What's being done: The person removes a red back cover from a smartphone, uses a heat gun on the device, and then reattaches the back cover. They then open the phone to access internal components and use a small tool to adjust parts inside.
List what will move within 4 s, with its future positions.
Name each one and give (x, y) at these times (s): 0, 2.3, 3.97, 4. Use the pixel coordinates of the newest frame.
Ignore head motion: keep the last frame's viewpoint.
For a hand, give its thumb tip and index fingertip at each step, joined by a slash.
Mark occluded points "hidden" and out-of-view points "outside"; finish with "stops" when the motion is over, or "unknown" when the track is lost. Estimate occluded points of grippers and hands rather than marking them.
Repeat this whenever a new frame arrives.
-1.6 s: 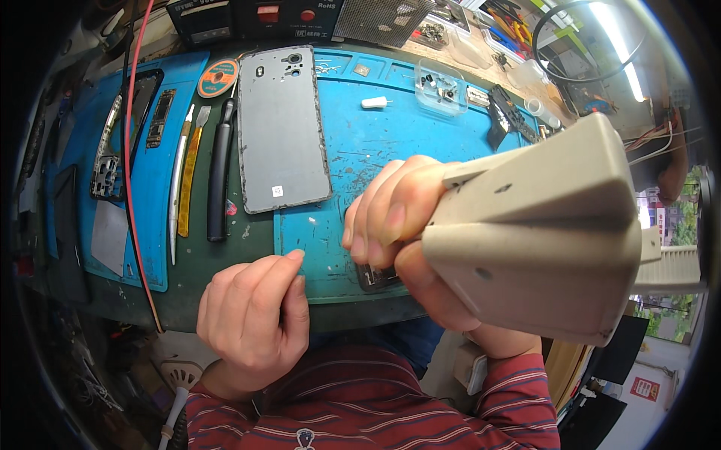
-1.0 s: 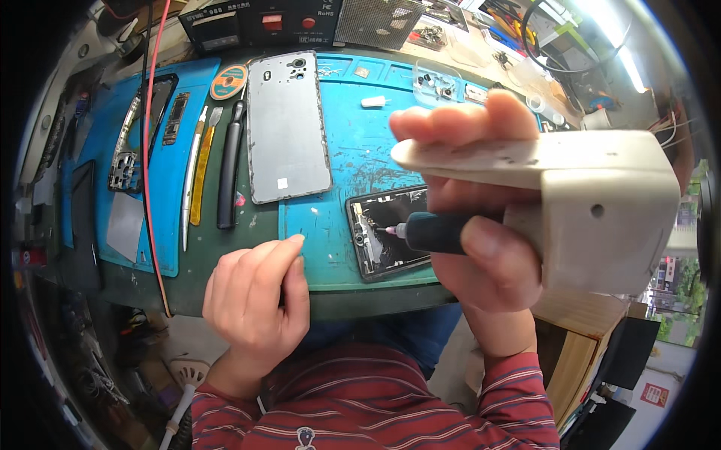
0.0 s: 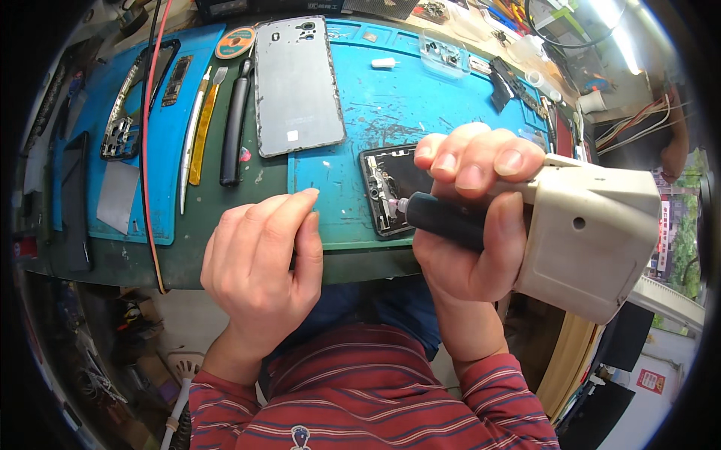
beige glue dispenser gun: (566, 228) (554, 211) (597, 231) (598, 221)
right hand: (501, 225)/(501, 163) (474, 179)/(468, 132) (584, 254)/(605, 233) (588, 246)/(609, 225)

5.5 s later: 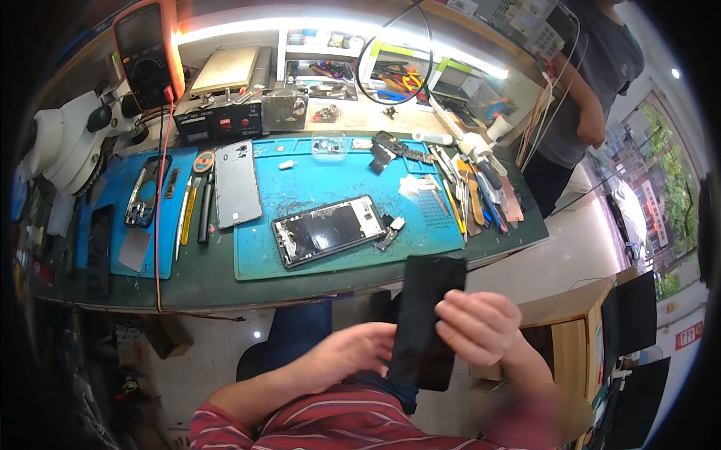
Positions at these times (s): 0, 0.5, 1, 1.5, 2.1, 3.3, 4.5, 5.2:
black phone frame: (328, 231) (328, 231) (328, 231) (328, 231) (328, 231) (328, 231) (320, 154) (302, 162)
phone screen panel with red backing: (427, 322) (424, 307) (490, 333) (484, 336) (456, 365) (495, 331) (502, 303) (444, 141)
left hand: (368, 336)/(395, 330) (406, 323)/(410, 303) (431, 351)/(441, 331) (416, 354)/(429, 329) (399, 367)/(409, 319) (294, 278)/(288, 190) (327, 161)/(329, 114) (285, 149)/(329, 137)
right hand: (449, 324)/(445, 324) (386, 360)/(451, 279) (434, 351)/(483, 290) (430, 365)/(478, 289) (404, 404)/(449, 312) (468, 367)/(487, 296) (476, 354)/(484, 267) (437, 174)/(439, 125)

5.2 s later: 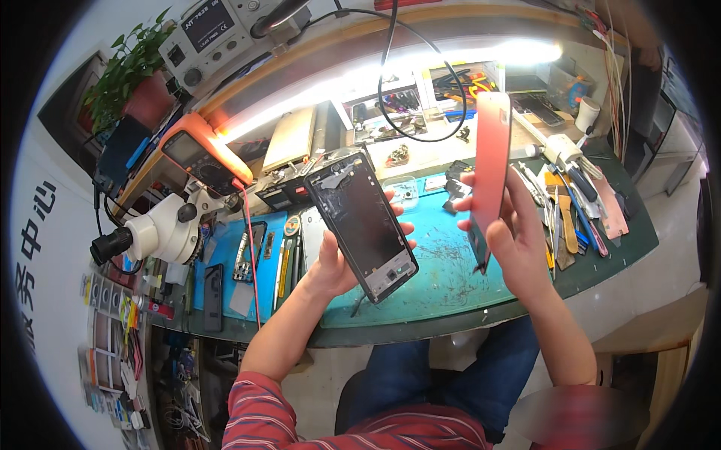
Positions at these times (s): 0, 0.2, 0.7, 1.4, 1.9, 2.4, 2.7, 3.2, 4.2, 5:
black phone frame: (360, 225) (359, 225) (363, 233) (361, 221) (360, 220) (350, 209) (348, 210) (337, 212) (333, 212) (336, 221)
phone screen panel with red backing: (490, 178) (466, 153) (456, 180) (458, 168) (451, 175) (381, 181) (375, 184) (372, 193) (365, 197) (359, 202)
left hand: (321, 233)/(387, 191) (317, 233)/(390, 196) (306, 242)/(397, 202) (315, 223)/(378, 187) (314, 221)/(377, 183) (332, 220)/(372, 183) (339, 222)/(378, 180) (340, 232)/(375, 187) (342, 233)/(378, 188) (345, 235)/(378, 193)
right hand: (481, 226)/(489, 152) (471, 190)/(464, 132) (455, 237)/(455, 157) (464, 198)/(455, 149) (451, 217)/(453, 152) (382, 239)/(391, 171) (380, 246)/(390, 179) (379, 254)/(386, 182) (378, 258)/(386, 187) (377, 260)/(381, 189)

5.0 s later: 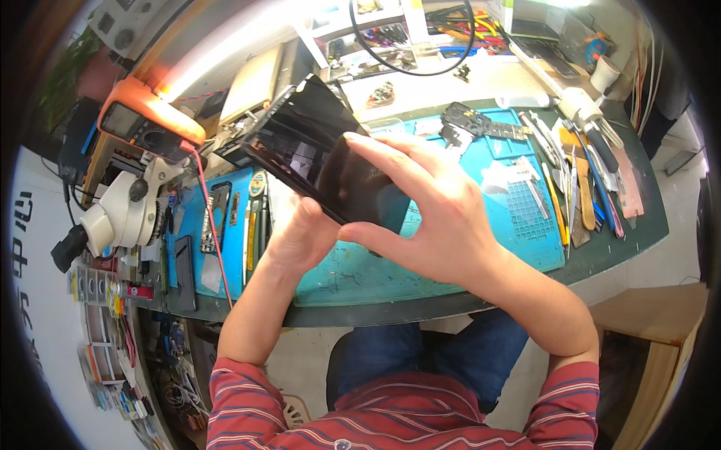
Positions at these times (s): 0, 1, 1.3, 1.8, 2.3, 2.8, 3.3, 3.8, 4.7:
black phone frame: (295, 183) (308, 182) (310, 188) (308, 192) (308, 198) (296, 182) (277, 171) (269, 166) (331, 226)
phone screen panel with red backing: (327, 155) (328, 166) (328, 170) (327, 172) (323, 174) (320, 161) (326, 157) (330, 155) (335, 157)
left hand: (306, 203)/(356, 141) (328, 218)/(361, 138) (336, 228)/(360, 137) (341, 232)/(354, 132) (337, 233)/(346, 129) (316, 198)/(351, 132) (277, 184)/(316, 136) (264, 173)/(305, 133) (253, 160)/(286, 120)
right hand: (355, 229)/(356, 137) (363, 237)/(352, 153) (360, 242)/(350, 160) (359, 249)/(355, 161) (358, 245)/(346, 166) (355, 230)/(349, 142) (343, 221)/(352, 145) (343, 218)/(357, 149) (336, 195)/(359, 146)

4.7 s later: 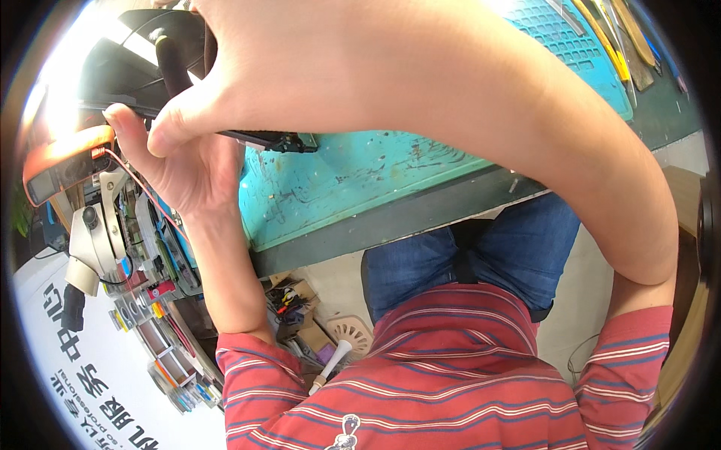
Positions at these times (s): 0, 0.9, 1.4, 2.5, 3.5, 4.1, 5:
black phone frame: (254, 137) (154, 115) (125, 131) (111, 152) (121, 134) (126, 128) (127, 148)
phone screen panel with red backing: (155, 65) (152, 103) (124, 128) (110, 149) (119, 131) (124, 126) (126, 146)
left hand: (98, 138)/(146, 61) (72, 189)/(111, 54) (74, 223)/(113, 58) (81, 258)/(90, 79) (85, 232)/(112, 54) (78, 205)/(132, 42) (100, 253)/(119, 55)
right hand: (180, 106)/(196, 27) (195, 54)/(257, 7) (170, 124)/(222, 143) (174, 148)/(206, 145) (195, 131)/(207, 124) (194, 104)/(214, 113) (238, 133)/(234, 111)

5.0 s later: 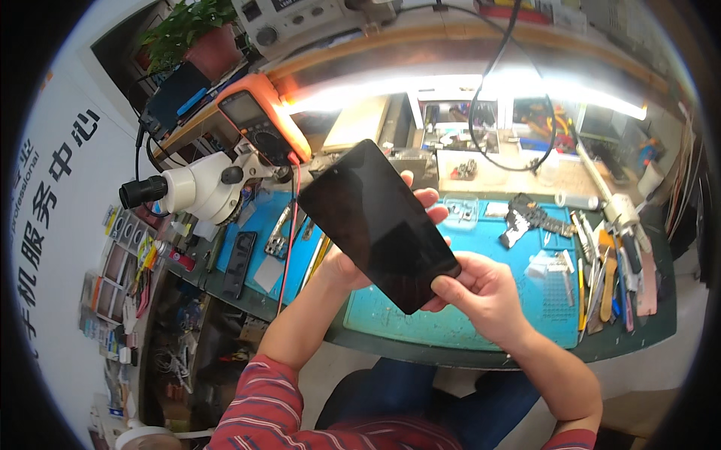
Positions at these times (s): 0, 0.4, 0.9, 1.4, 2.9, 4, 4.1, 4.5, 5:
black phone frame: (379, 227) (452, 232) (474, 276) (471, 275) (473, 279) (487, 282) (488, 283) (488, 283) (484, 270)
phone screen panel with red backing: (379, 225) (452, 231) (475, 277) (471, 278) (470, 284) (486, 281) (488, 282) (488, 282) (484, 269)
left hand: (343, 263)/(409, 171) (414, 231)/(429, 200) (443, 267)/(457, 233) (435, 255)/(443, 214) (429, 249)/(444, 230) (453, 264)/(467, 235) (454, 266)/(468, 234) (453, 263)/(468, 232) (463, 267)/(471, 247)
right hand: (436, 282)/(425, 262) (490, 285)/(493, 262) (504, 325)/(511, 301) (509, 328)/(514, 307) (504, 322)/(513, 303) (535, 313)/(538, 293) (537, 314)/(539, 293) (535, 316)/(536, 298) (522, 312)/(522, 297)

